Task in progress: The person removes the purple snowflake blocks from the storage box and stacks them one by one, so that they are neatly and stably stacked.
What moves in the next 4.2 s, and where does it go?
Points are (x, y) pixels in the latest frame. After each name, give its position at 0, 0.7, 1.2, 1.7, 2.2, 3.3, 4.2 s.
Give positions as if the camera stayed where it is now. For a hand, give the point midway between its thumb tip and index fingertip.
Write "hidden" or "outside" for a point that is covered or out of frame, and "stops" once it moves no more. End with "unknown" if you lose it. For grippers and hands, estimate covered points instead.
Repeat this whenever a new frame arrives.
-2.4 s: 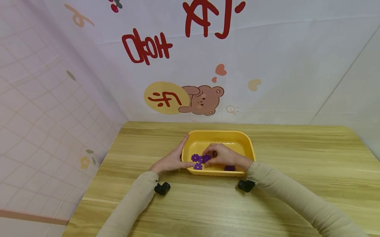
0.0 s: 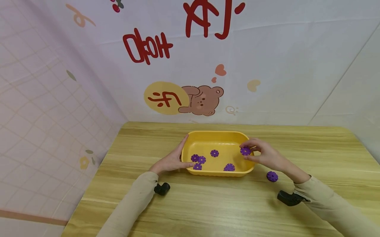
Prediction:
purple snowflake block: (245, 151) (264, 157) (270, 171) (272, 175) stops
right hand: (243, 154) (263, 160) (269, 173) (272, 178) (271, 177) (263, 160) (232, 161)

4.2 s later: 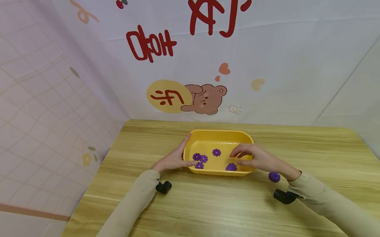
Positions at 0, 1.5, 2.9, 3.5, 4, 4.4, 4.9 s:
purple snowflake block: (232, 167) (224, 162) (217, 160) (221, 156) (229, 156) (239, 156) (258, 158)
right hand: (235, 161) (223, 166) (217, 162) (220, 158) (228, 158) (239, 158) (257, 160)

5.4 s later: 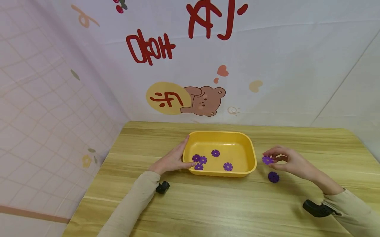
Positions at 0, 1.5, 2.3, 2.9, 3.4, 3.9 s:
purple snowflake block: (268, 159) (273, 176) stops
right hand: (268, 161) (275, 177) (274, 166) (249, 156) (233, 160) (225, 167)

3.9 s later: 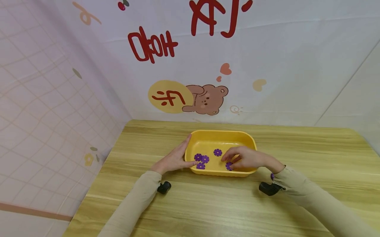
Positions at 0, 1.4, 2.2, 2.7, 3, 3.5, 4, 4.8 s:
purple snowflake block: (230, 166) (224, 165) (222, 162) (224, 167) (224, 167) (223, 166) (221, 163) (225, 157)
right hand: (228, 166) (222, 167) (220, 163) (219, 162) (221, 168) (220, 169) (219, 167) (224, 159)

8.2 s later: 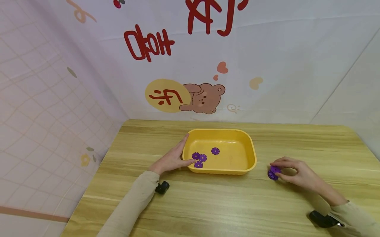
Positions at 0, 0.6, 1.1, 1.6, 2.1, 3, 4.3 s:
right hand: (277, 172) (275, 174) (275, 175) (275, 175) (274, 162) (241, 143) (214, 148)

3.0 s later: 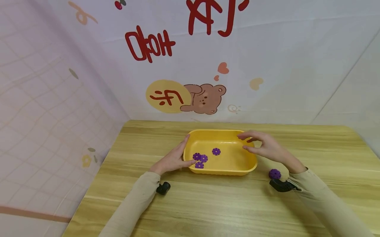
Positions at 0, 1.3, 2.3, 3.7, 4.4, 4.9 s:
purple snowflake block: (216, 151) (216, 151) (216, 152) (214, 150) (221, 141) (236, 139)
right hand: (242, 143) (215, 149) (216, 153) (213, 152) (220, 143) (237, 142)

